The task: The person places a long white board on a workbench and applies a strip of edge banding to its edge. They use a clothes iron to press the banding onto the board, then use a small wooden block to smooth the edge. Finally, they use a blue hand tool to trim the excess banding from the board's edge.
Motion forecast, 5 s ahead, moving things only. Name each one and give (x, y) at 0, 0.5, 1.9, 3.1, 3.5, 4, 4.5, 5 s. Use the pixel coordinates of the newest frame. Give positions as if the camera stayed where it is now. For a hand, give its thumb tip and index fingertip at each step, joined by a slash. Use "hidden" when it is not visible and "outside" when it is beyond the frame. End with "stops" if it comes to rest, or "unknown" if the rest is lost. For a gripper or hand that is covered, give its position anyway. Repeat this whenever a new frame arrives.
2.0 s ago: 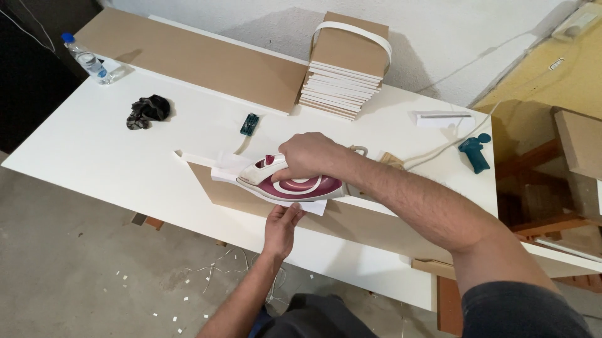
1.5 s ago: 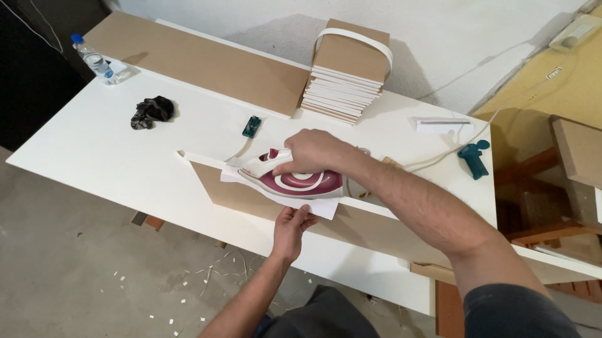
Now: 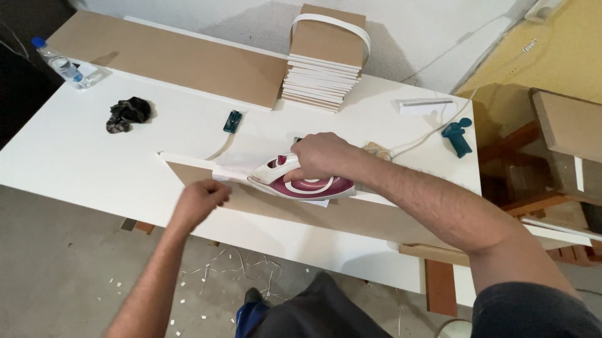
white and magenta clothes iron: (305, 181) (290, 178) (352, 191) (353, 189) (368, 194) (393, 197) (419, 203) (437, 204)
white sheet of paper: (263, 183) (269, 184) (311, 195) (321, 200) (333, 203) (350, 205) (371, 211) (387, 214)
left hand: (232, 194)/(232, 195) (326, 204)/(324, 204) (371, 213)/(371, 217) (385, 218)/(384, 221) (394, 220)/(394, 223) (410, 224)/(411, 228) (430, 230)/(430, 232) (450, 231)/(448, 234)
right hand: (287, 179)/(301, 161) (268, 175)/(286, 158) (335, 191)/(347, 172) (338, 188)/(350, 171) (355, 194)/(365, 175) (380, 197)/(386, 178) (407, 203)/(411, 181) (426, 203)/(427, 183)

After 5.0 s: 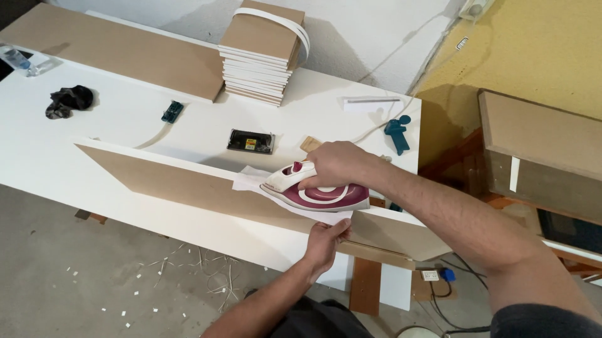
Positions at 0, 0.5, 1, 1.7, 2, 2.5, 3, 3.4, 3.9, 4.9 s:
white and magenta clothes iron: (318, 191) (335, 195) (337, 197) (384, 204) (408, 209) (451, 221) (487, 226) (504, 229) (506, 231) (493, 228)
white sheet of paper: (291, 203) (304, 207) (307, 208) (343, 212) (361, 216) (394, 226) (424, 230) (442, 234) (473, 239) (430, 222)
left hand: (350, 222)/(349, 226) (365, 227)/(365, 229) (371, 229)/(371, 231) (407, 236)/(407, 239) (426, 242)/(427, 245) (463, 252)/(461, 254) (499, 258)/(495, 260) (518, 264)/(517, 266) (421, 233)/(416, 233) (401, 205)/(394, 188)
right hand: (301, 188)/(315, 171) (320, 192)/(333, 175) (322, 194)/(338, 177) (371, 203)/(380, 182) (397, 207)/(402, 187) (442, 218)/(439, 199) (478, 223)/(481, 208) (499, 227)/(498, 213) (498, 231)/(502, 215) (489, 235)/(485, 216)

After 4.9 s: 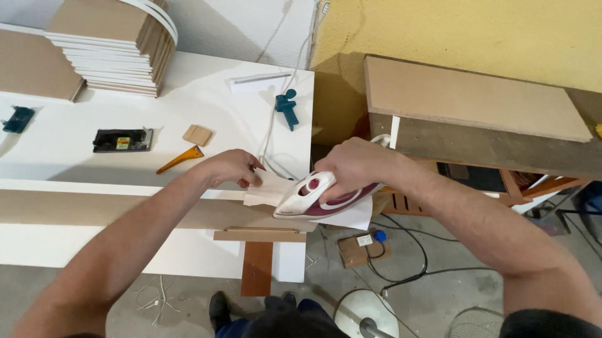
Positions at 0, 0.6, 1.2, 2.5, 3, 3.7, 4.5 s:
white and magenta clothes iron: (327, 194) (328, 194) (331, 193) (298, 191) (202, 187) (255, 115) (268, 100)
white sheet of paper: (296, 197) (296, 198) (297, 198) (269, 204) (186, 201) (170, 107) (217, 104)
left hand: (261, 186)/(261, 170) (261, 188)/(260, 170) (261, 190)/(260, 173) (231, 189)/(233, 173) (137, 187)/(146, 168) (115, 100)/(120, 96) (188, 104)/(183, 95)
right hand: (319, 203)/(324, 183) (327, 204)/(325, 183) (330, 202)/(331, 181) (286, 192)/(287, 171) (173, 190)/(191, 167) (226, 109)/(260, 100) (263, 112)/(276, 115)

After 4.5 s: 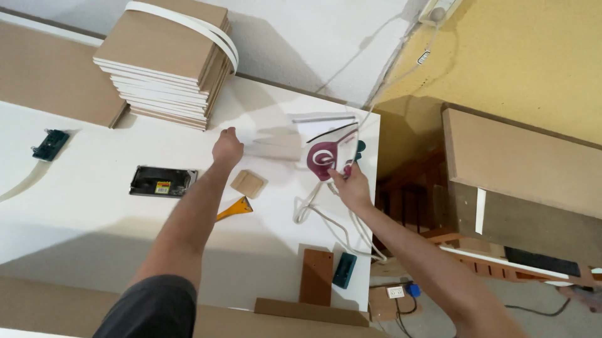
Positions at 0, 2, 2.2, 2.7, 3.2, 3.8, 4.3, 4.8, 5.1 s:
white and magenta clothes iron: (333, 154) (301, 163) stops
white sheet of paper: (271, 146) (257, 167) stops
long white-edged board: (179, 322) (164, 276) (158, 285) (150, 289) (171, 283) (164, 275) (146, 295) (129, 289) (111, 292)
small wooden block: (248, 183) outside outside outside outside outside outside outside outside
left hand: (238, 143)/(234, 132) (104, 279)/(118, 248) (97, 292)/(113, 270) (125, 310)/(128, 295) (113, 293)/(130, 266) (112, 273)/(127, 241) (104, 322)/(116, 287) (129, 321)/(127, 298) (122, 326)/(120, 303)
right hand: (330, 172)/(343, 175) outside outside outside outside outside outside outside/(110, 328) outside

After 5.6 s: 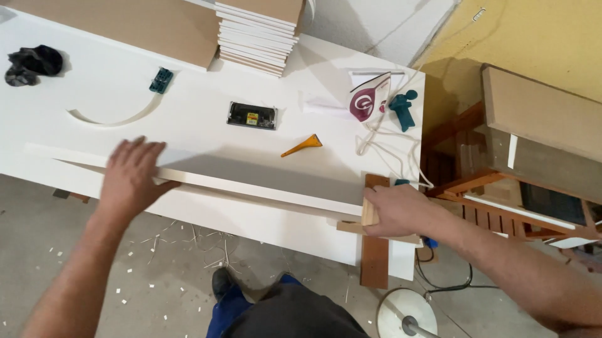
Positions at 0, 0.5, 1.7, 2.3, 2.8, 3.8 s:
long white-edged board: (249, 192) (281, 191) (271, 194) (269, 196) (270, 196) (247, 195)
small wooden block: (370, 209) (227, 181) (49, 167) (287, 200) (169, 178) (101, 172)
left hand: (178, 183)/(164, 142) (115, 169)/(57, 134) (139, 178)/(134, 161) (113, 168)/(107, 163) (122, 173)/(113, 154) (124, 178)/(117, 168)
right hand: (364, 230)/(368, 204) (237, 203)/(247, 176) (77, 181)/(91, 153) (290, 220)/(300, 191) (180, 198)/(201, 169) (118, 189)/(135, 164)

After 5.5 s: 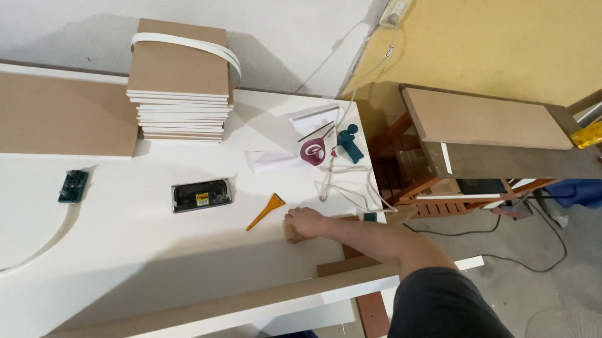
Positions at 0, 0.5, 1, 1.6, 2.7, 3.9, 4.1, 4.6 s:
long white-edged board: hidden hidden hidden outside (223, 337) outside outside outside
teal edge banding cutter with handle: (350, 143) (347, 140) (387, 122) outside outside outside outside outside
right hand: (294, 238)/(292, 220) (349, 155)/(357, 150) (379, 136)/(392, 129) outside outside outside outside outside

